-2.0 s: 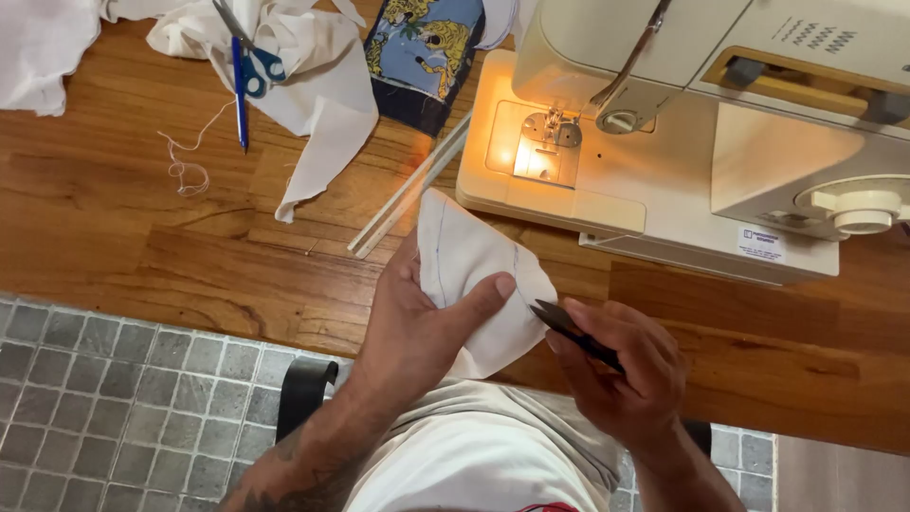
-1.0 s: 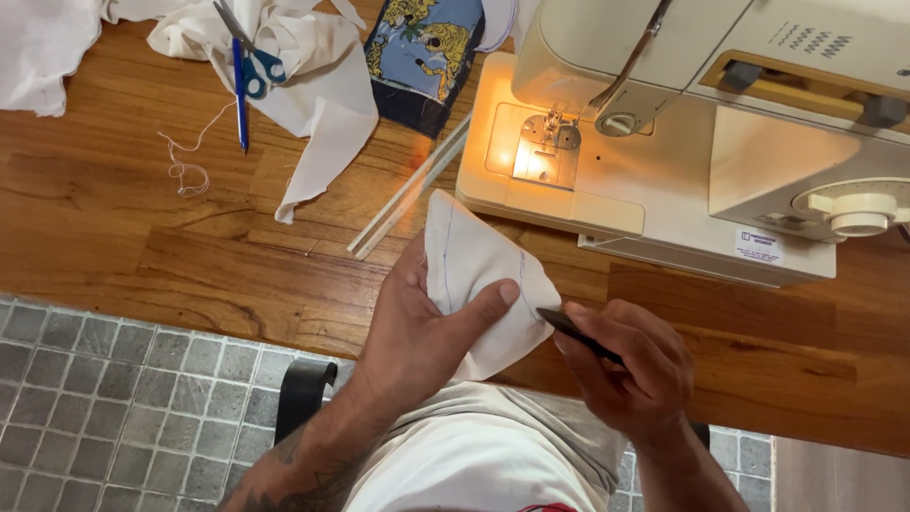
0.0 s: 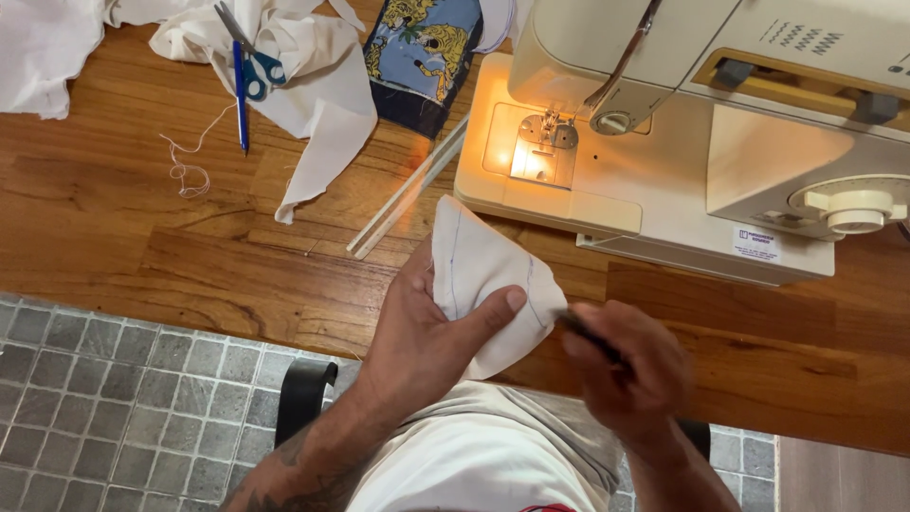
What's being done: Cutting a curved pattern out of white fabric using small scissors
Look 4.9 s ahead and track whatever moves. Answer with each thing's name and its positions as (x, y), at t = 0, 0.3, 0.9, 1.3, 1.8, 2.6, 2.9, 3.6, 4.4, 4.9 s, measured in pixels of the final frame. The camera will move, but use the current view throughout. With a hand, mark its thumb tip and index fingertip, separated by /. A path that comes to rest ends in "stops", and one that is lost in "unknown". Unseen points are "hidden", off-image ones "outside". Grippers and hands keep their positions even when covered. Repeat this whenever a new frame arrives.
white fabric piece with blue marked lines: (492, 283) (482, 279) (480, 283) (473, 282) (488, 324) (489, 299) (490, 289) (491, 290) (498, 294) (488, 297)
small blue thread snips: (593, 338) (619, 281) (643, 312) (650, 333) (659, 340) (601, 328) (594, 312) (593, 316) (613, 313) (596, 312)
left hand: (521, 292)/(500, 262) (502, 276)/(480, 251) (483, 245)/(456, 223) (482, 244)/(456, 214) (512, 312)/(508, 293) (512, 289)/(439, 308) (518, 301)/(517, 257) (518, 303)/(517, 252) (524, 307)/(525, 264) (519, 307)/(495, 248)
right hand: (574, 336)/(589, 318) (615, 298)/(611, 304) (547, 309)/(603, 329) (555, 333)/(611, 337) (561, 330)/(615, 343) (572, 353)/(589, 307) (583, 323)/(595, 286) (582, 325)/(595, 289) (606, 319)/(600, 292) (549, 306)/(555, 311)

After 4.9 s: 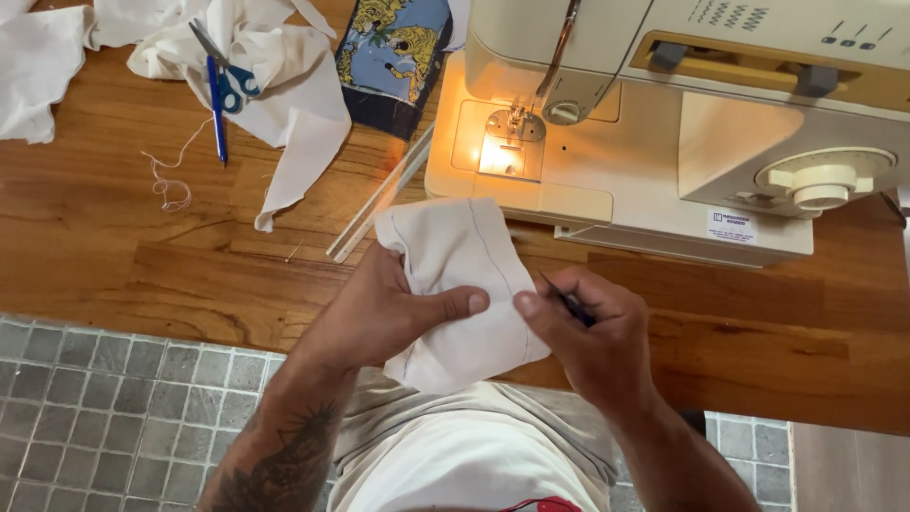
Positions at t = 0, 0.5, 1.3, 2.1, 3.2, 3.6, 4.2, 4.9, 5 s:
white fabric piece with blue marked lines: (462, 293) (461, 280) (453, 265) (450, 267) (447, 257) (448, 258) (454, 267) (440, 240) (429, 222)
small blue thread snips: (570, 303) (580, 305) (560, 248) (553, 263) (558, 282) (558, 284) (564, 275) (530, 238) (531, 236)
left hand: (491, 302)/(469, 245) (492, 303)/(474, 234) (477, 285)/(466, 246) (468, 299)/(465, 255) (462, 274)/(449, 233) (451, 270)/(454, 239) (482, 290)/(464, 238) (450, 163)/(388, 57) (430, 135)/(374, 6)
right hand: (524, 299)/(531, 304) (534, 299)/(536, 298) (505, 244)/(508, 224) (500, 244)/(498, 239) (511, 284)/(526, 291) (514, 283)/(521, 289) (513, 284)/(524, 280) (494, 235)/(496, 248) (498, 236)/(495, 248)

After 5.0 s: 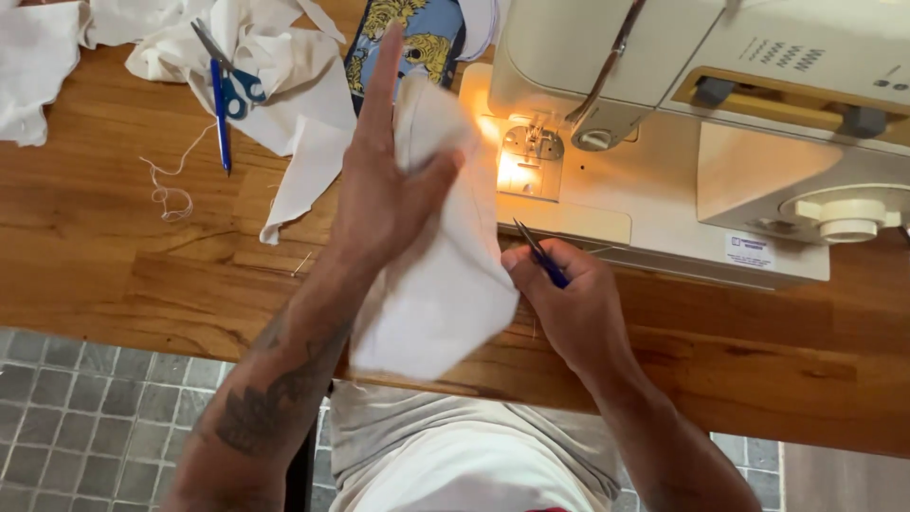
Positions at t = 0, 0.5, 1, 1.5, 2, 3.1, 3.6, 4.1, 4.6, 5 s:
white fabric piece with blue marked lines: (441, 245) (453, 224) (451, 242) (451, 251) stops
small blue thread snips: (543, 257) (547, 267) (541, 295) (539, 320) (588, 283) (593, 144) (583, 145) (582, 142) (577, 143) (589, 142)
left hand: (445, 157)/(390, 26) (491, 152)/(503, 103) (486, 162)/(464, 172) (524, 146)/(529, 98) (502, 136)/(500, 137) (513, 142)/(503, 152) (518, 151)/(507, 147) (522, 153)/(515, 120) (525, 146)/(509, 108) (504, 146)/(495, 134)
right hand: (510, 258)/(507, 269) (517, 263)/(531, 293) (515, 290)/(535, 319) (512, 313)/(530, 337) (569, 278)/(578, 259) (594, 151)/(595, 151) (581, 147)/(584, 146) (582, 144)/(586, 142) (596, 155)/(583, 156) (607, 158)/(592, 160)

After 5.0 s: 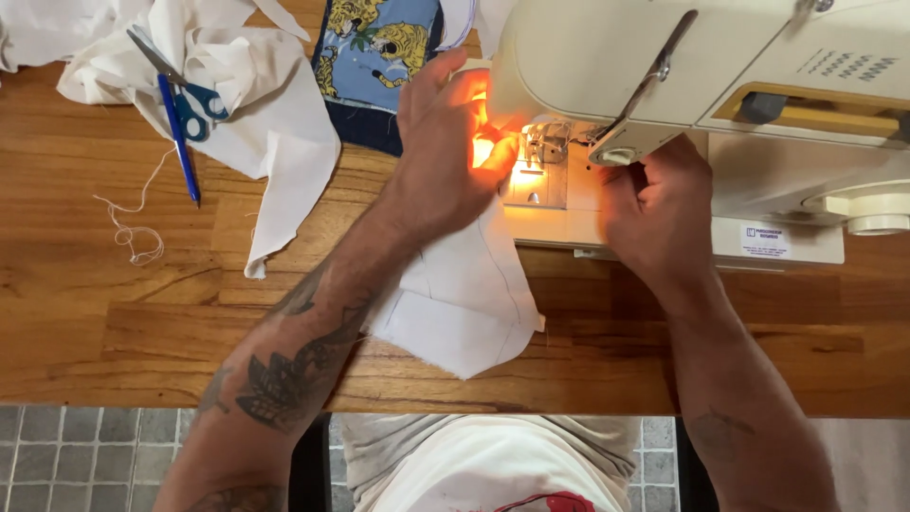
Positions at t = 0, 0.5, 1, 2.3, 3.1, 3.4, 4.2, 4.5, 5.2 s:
white fabric piece with blue marked lines: (458, 282) (458, 282) (458, 282) (458, 282) (458, 282) (458, 282) (458, 282) (445, 293) (439, 309)
small blue thread snips: (597, 142) (579, 147) (579, 142) (636, 165) (645, 163) (644, 163) (647, 164) (617, 264) (664, 319)
left hand: (503, 150)/(492, 137) (521, 153)/(499, 110) (493, 172)/(482, 164) (513, 199)/(488, 188) (524, 137)/(533, 54) (505, 126)/(518, 57) (446, 135)/(425, 96) (433, 246)/(408, 168) (468, 212)/(458, 199)
right hand: (618, 159)/(601, 161) (611, 162)/(592, 153) (619, 171)/(594, 163) (637, 167)/(660, 195) (640, 165)/(667, 196) (643, 169)/(669, 194) (630, 159)/(636, 164) (596, 258)/(605, 243) (651, 294)/(662, 264)

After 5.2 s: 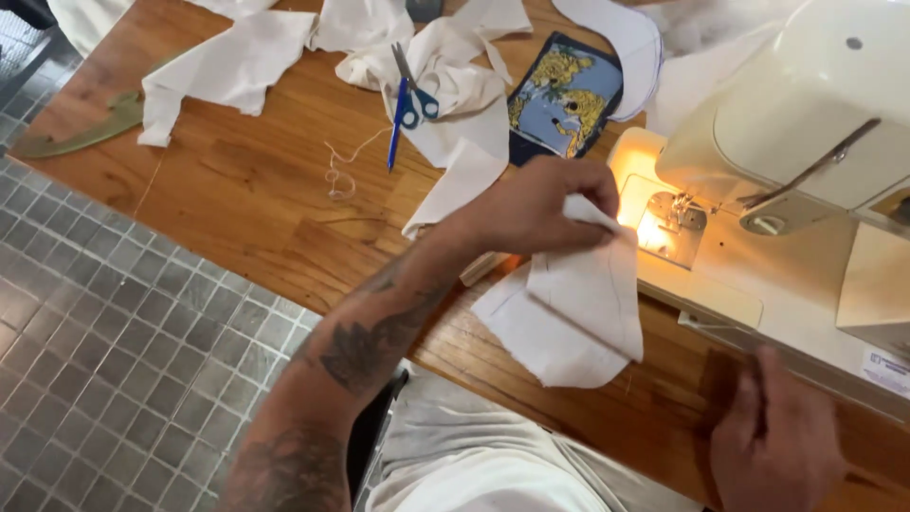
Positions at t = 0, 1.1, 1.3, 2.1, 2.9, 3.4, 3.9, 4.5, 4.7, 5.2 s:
white fabric piece with blue marked lines: (572, 292) (606, 267) (615, 260) (625, 246) (619, 243) (615, 238) (616, 238) (615, 244) (620, 252) (621, 255)
small blue thread snips: (758, 398) (818, 303) (818, 303) (818, 303) (818, 303) (818, 303) (818, 303) (818, 303) (818, 303) hidden
left hand: (611, 235)/(608, 221) (651, 208)/(672, 144) (605, 194)/(654, 131) (653, 242)/(663, 181) (667, 240)/(680, 204) (670, 237)/(677, 206) (663, 240)/(695, 198) (667, 238)/(699, 189) (662, 237)/(680, 198) (670, 243)/(693, 187)
right hand: (750, 373)/(769, 349) (663, 302)/(665, 260) (631, 305)/(645, 268) (642, 296)/(673, 255) (647, 295)/(677, 257) (646, 297)/(677, 257) (649, 299)/(676, 259) (639, 301)/(674, 256) (641, 301)/(674, 259) (764, 232)/(809, 242)

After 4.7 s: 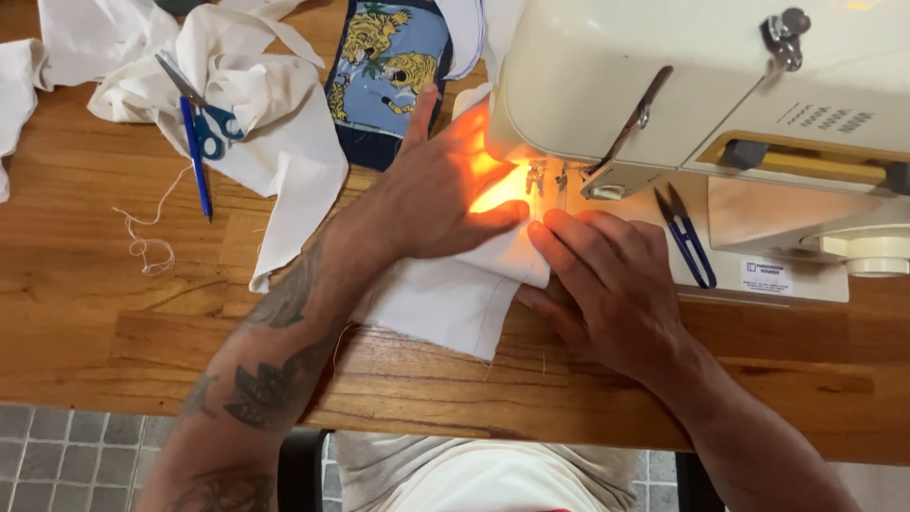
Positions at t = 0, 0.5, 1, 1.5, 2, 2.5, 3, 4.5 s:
white fabric piece with blue marked lines: (462, 267) (467, 263) (472, 245) (481, 238) (471, 251) stops
left hand: (521, 211)/(530, 157) (529, 217)/(538, 143) (529, 204)/(524, 141) (523, 205)/(540, 137) (525, 207)/(534, 132) (524, 208)/(537, 133) (526, 210)/(542, 131) (507, 198)/(515, 166)
right hand: (520, 287)/(538, 234) (623, 167)/(665, 169) (511, 105)/(548, 102) (463, 126)/(488, 125) (578, 190)/(601, 198) (601, 208)/(621, 220) (612, 216)/(629, 230) (579, 272)/(551, 228)

